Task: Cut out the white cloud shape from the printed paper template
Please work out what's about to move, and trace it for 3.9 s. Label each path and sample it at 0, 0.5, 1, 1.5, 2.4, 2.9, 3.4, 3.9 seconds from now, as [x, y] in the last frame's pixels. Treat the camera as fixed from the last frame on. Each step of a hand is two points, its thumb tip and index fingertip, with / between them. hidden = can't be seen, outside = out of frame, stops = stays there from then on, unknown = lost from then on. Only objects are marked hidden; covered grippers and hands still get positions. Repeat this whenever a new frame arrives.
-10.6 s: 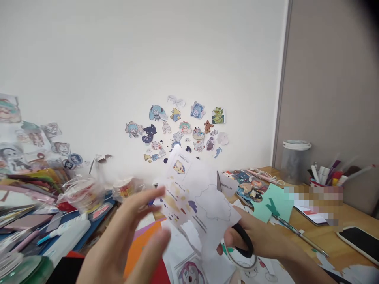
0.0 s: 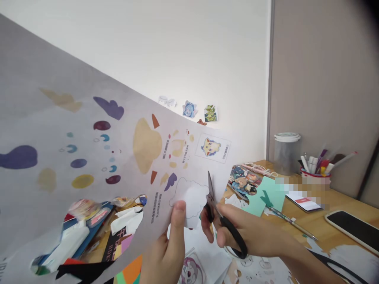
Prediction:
printed paper template: [110, 162] [157, 161] [184, 178] [142, 159] [178, 162] [184, 163] stops
black-handled scissors: [217, 215] [218, 215] [216, 218] [217, 220] [216, 229] [211, 231] stops
left hand: [181, 202]/[182, 203] [184, 203]/[183, 217] [178, 202]/[177, 227] [177, 204]/[175, 224] [171, 201]/[166, 226] [171, 200]/[166, 230] [169, 201]/[160, 233] [170, 202]/[163, 234]
right hand: [205, 240]/[206, 233] [227, 229]/[219, 254] [218, 237]/[209, 238] [217, 250]/[222, 244] [219, 269]/[229, 252] [214, 273]/[217, 262] [216, 278]/[220, 259] [216, 283]/[221, 262]

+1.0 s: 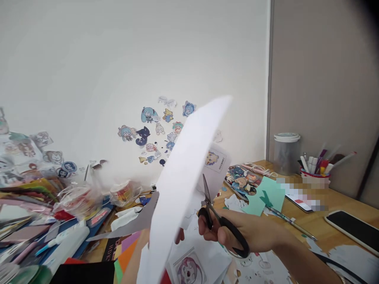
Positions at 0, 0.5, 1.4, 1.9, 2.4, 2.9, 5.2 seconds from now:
printed paper template: [184, 177] [141, 159] [177, 162] [183, 163] [182, 165] [184, 165] hidden
black-handled scissors: [214, 217] [215, 219] [215, 228] [210, 230] [209, 230] [210, 232] [214, 226]
left hand: [178, 201]/[176, 226] [177, 203]/[174, 223] [170, 201]/[166, 225] [170, 200]/[165, 230] [168, 201]/[159, 233] [169, 202]/[162, 233] unknown
right hand: [216, 236]/[208, 238] [215, 248]/[221, 243] [218, 268]/[228, 252] [212, 271]/[216, 261] [214, 277]/[219, 258] [214, 282]/[220, 261] [215, 268]/[214, 253]

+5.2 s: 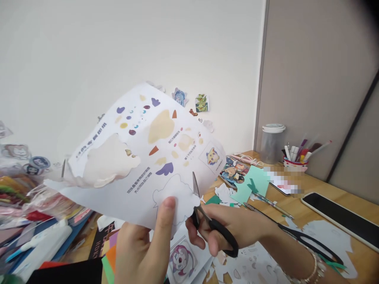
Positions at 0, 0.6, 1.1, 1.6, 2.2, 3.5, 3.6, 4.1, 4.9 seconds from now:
printed paper template: hidden [147, 145] [132, 138] [126, 134] [141, 137] [138, 137] [132, 138] [146, 154] [167, 163]
right hand: [206, 260]/[205, 243] [205, 267]/[212, 243] [198, 258]/[210, 239] [198, 259]/[209, 240] [197, 260]/[211, 242] [192, 258]/[208, 242] [190, 260]/[204, 241] [190, 270]/[200, 242] [197, 274]/[208, 244]

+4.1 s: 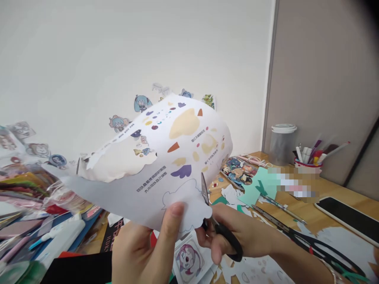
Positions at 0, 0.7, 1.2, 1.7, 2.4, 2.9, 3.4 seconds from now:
printed paper template: [157, 154] [177, 163] [183, 163] [197, 163] [175, 151] [175, 146] [181, 157]
left hand: [178, 205]/[175, 242] [163, 205]/[159, 238] [173, 207]/[168, 243] [172, 209]/[167, 244] [175, 209]/[174, 241] [174, 208]/[173, 242] [174, 210]/[169, 244]
right hand: [202, 268]/[210, 242] [208, 273]/[217, 245] [212, 278]/[211, 250] [217, 275]/[225, 247] [204, 268]/[212, 248] [204, 266]/[215, 243] [208, 271]/[214, 247]

